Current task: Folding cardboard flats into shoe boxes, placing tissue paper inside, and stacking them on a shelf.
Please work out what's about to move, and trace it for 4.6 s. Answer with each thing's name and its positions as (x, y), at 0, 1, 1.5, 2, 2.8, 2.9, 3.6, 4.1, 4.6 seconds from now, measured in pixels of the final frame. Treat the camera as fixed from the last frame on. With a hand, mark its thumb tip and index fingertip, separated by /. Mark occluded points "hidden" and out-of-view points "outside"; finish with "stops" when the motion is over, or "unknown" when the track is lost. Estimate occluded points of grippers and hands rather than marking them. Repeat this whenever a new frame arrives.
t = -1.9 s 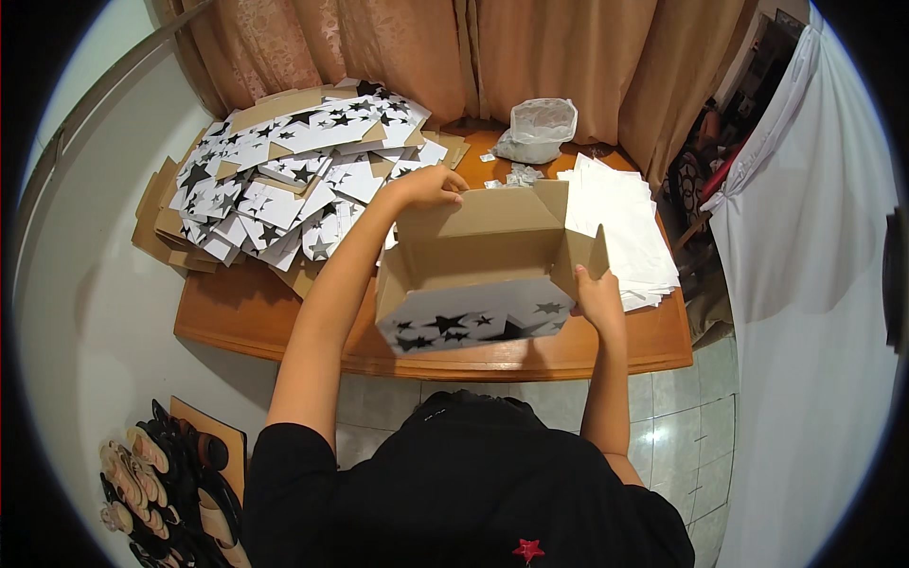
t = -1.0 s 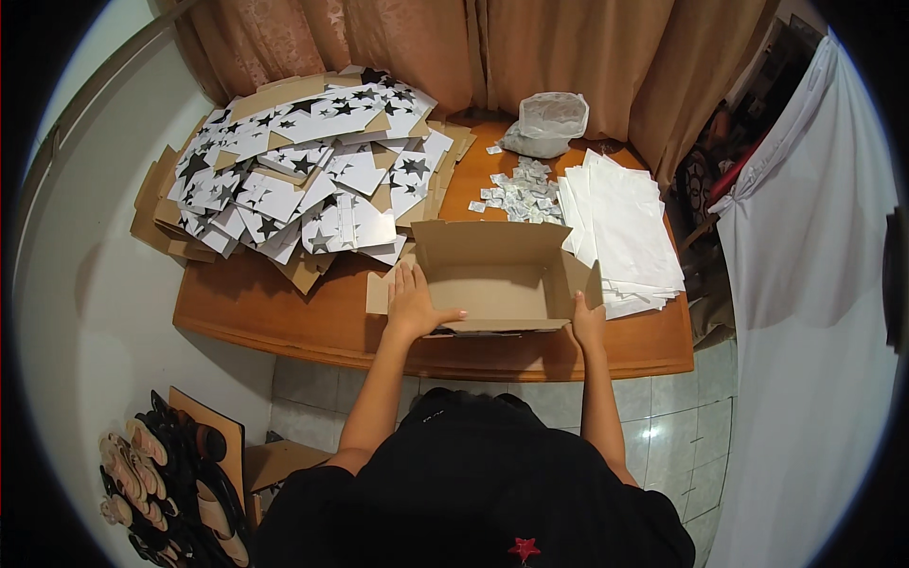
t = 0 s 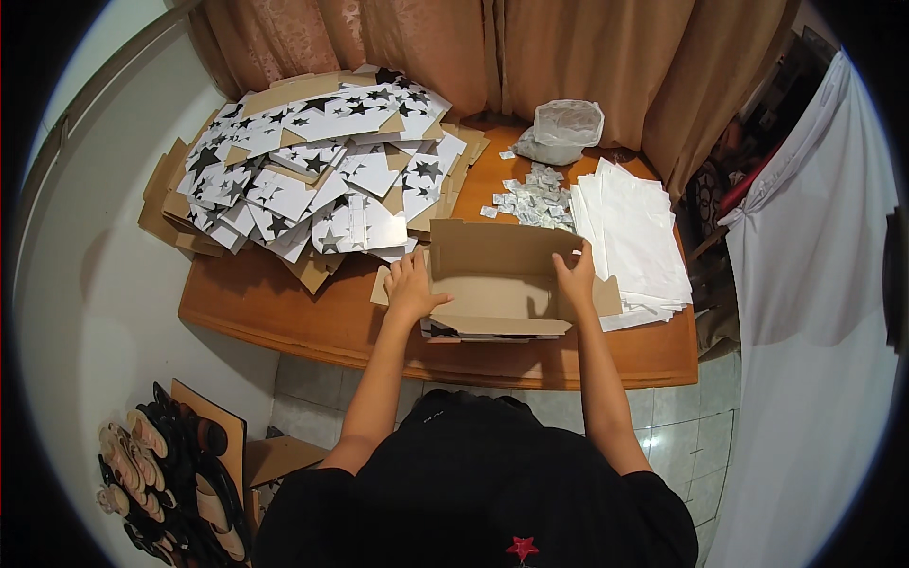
white shoe box with black stars: (498, 284) (509, 304) (504, 315) (502, 311) (501, 313) (500, 312) (503, 304) stops
left hand: (450, 303)/(418, 246) (477, 335)/(442, 270) (478, 340)/(470, 292) (470, 321)/(459, 287) (474, 337)/(467, 309) (474, 342)/(469, 310) (463, 280)/(439, 257) (461, 297)/(436, 265) (441, 304)/(428, 288)
right hand: (559, 256)/(581, 237) (582, 297)/(588, 286) (549, 309)/(572, 283) (536, 308)/(575, 277) (531, 301)/(569, 274) (530, 300)/(568, 274) (545, 293)/(566, 273) (533, 308)/(563, 280) (548, 287)/(580, 273)

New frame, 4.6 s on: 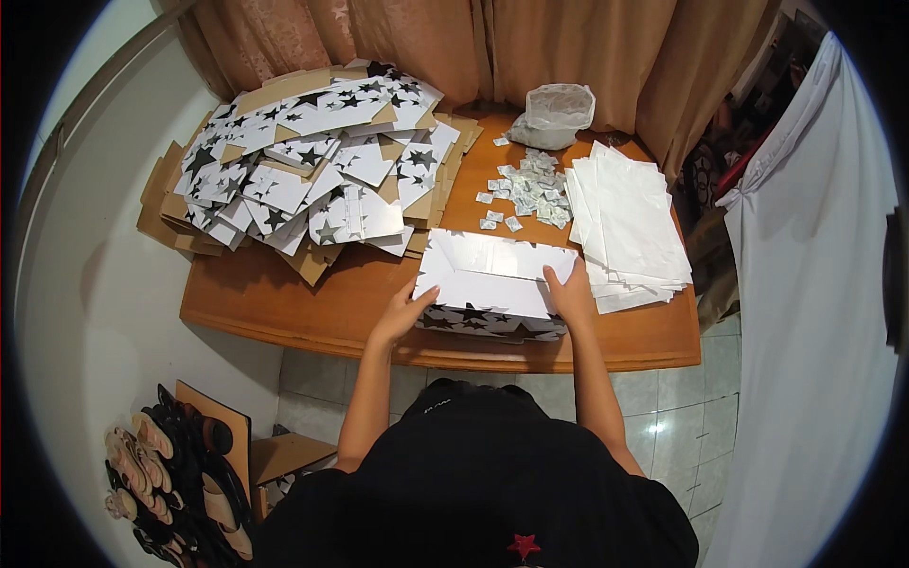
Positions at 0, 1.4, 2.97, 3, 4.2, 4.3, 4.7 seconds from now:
white shoe box with black stars: (497, 283) (492, 283) (490, 263) stops
white tissue paper sheet: (633, 219) (633, 219) (633, 219) (633, 219) (562, 235) (551, 246) (494, 263)
left hand: (439, 290)/(426, 275) (526, 343)/(526, 328) (451, 260)/(426, 229) (450, 259)/(426, 228) (518, 200)/(517, 207) (506, 218)/(493, 217) (461, 259)/(451, 246)
right hand: (545, 269)/(578, 255) (565, 263)/(552, 263) (562, 266)/(573, 255) (573, 263)/(584, 253) (518, 287)/(523, 279) (499, 297)/(501, 287) (476, 310)/(473, 293)

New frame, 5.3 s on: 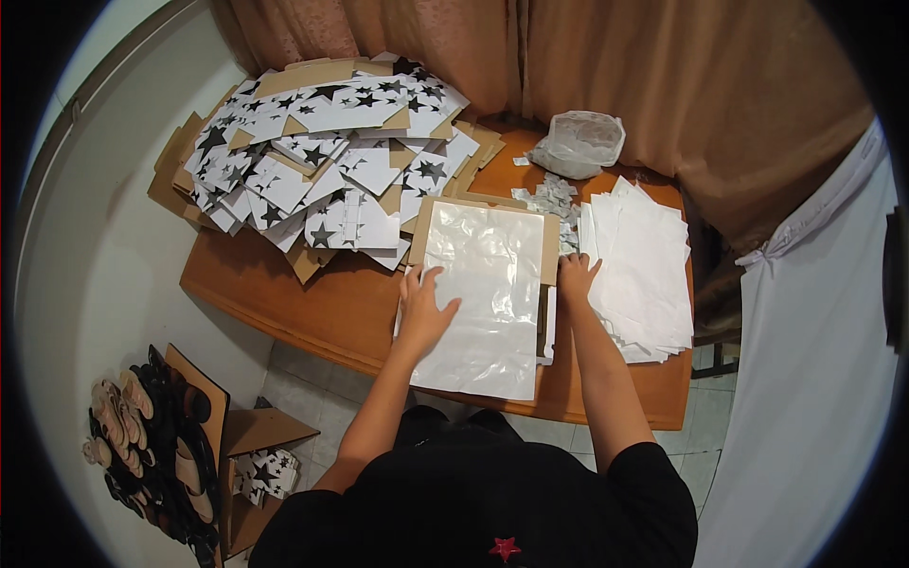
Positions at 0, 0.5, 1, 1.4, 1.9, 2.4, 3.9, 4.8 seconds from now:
white tissue paper sheet: (480, 295) (477, 296) (480, 295) (481, 279) (481, 284) (485, 292) (481, 304) (479, 317)
small silica gel packet: hidden (578, 271) (480, 301) (480, 301) hidden hidden hidden hidden
left hand: (457, 304)/(439, 270) (465, 364)/(466, 317) (458, 373)/(478, 347) (459, 343)/(474, 336) (484, 338)/(489, 328) (491, 317)/(490, 301) (436, 271)/(435, 268) (446, 306)/(448, 300)
right hand: (561, 267)/(564, 261) (568, 265)/(567, 261) (507, 286)/(502, 270) (507, 271)/(522, 238) (532, 257)/(539, 246) (532, 276)/(534, 272) (525, 338)/(547, 286) (503, 333)/(511, 331)

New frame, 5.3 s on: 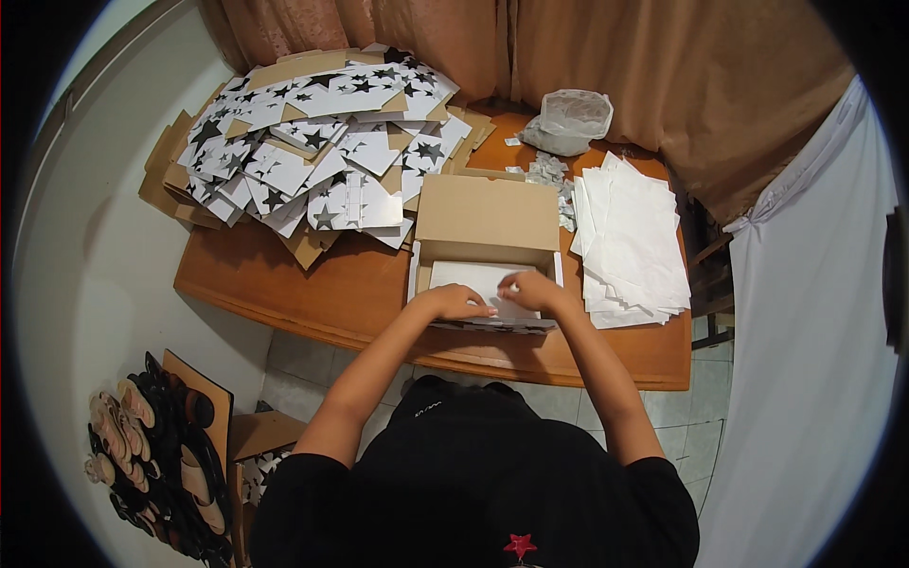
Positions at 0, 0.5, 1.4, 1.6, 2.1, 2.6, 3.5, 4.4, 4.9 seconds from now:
left hand: (489, 311)/(480, 305) (418, 276)/(400, 253) (447, 300)/(427, 285) (466, 321)/(460, 307) (479, 332)/(480, 311) (468, 337)/(482, 318) (457, 307)/(456, 287) (481, 313)/(475, 297) (480, 309)/(475, 296)
right hand: (502, 289)/(504, 287) (572, 208)/(563, 209) (520, 308)/(531, 291) (521, 302)/(532, 287) (520, 305)/(530, 290) (521, 309)/(525, 293) (493, 315)/(493, 304) (492, 316)/(497, 315) (494, 309)/(491, 297)

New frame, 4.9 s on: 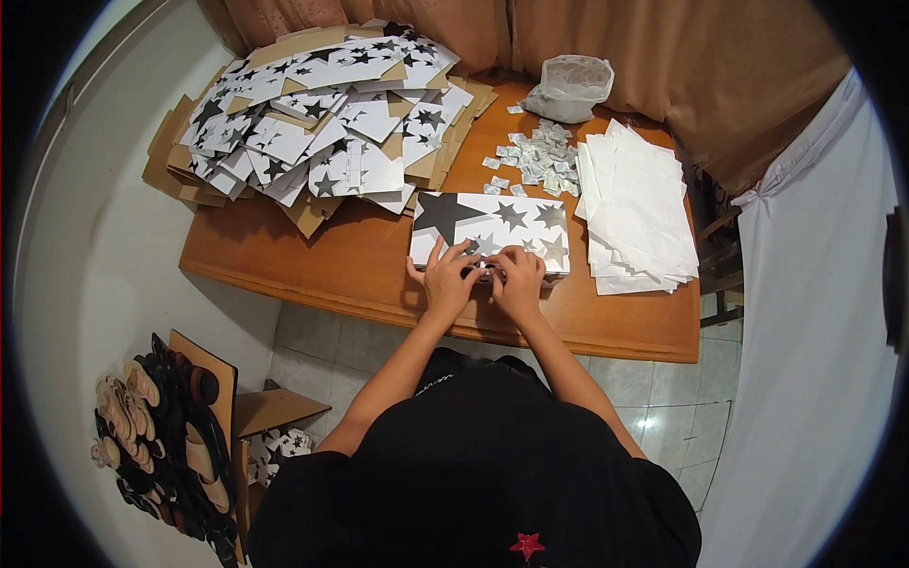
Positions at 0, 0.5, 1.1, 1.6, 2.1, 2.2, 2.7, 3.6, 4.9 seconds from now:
white shoe box with black stars: (490, 237) (490, 236) (468, 269) (391, 347) outside outside outside hidden hidden
left hand: (483, 272)/(477, 259) (483, 270)/(478, 260) (440, 293)/(418, 278) (407, 398)/(363, 363) outside outside outside unknown
right hand: (497, 272)/(493, 259) (491, 264)/(493, 256) (524, 282)/(524, 261) (454, 417)/(457, 350) outside/(240, 524) outside/(223, 545) (247, 562)/(202, 562) unknown

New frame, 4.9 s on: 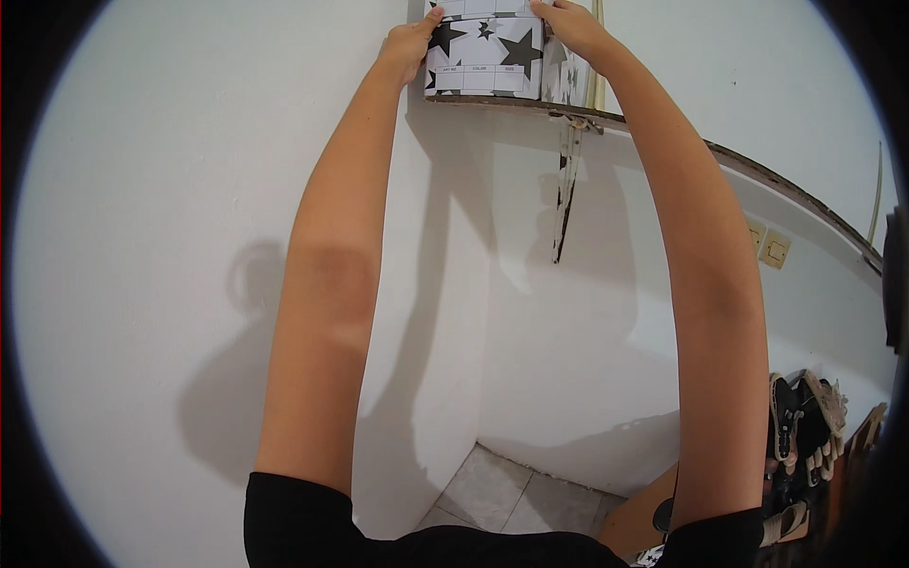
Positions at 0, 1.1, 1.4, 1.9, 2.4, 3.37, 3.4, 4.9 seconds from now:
right hand: (533, 3)/(542, 12) (801, 450)/(826, 400) unknown

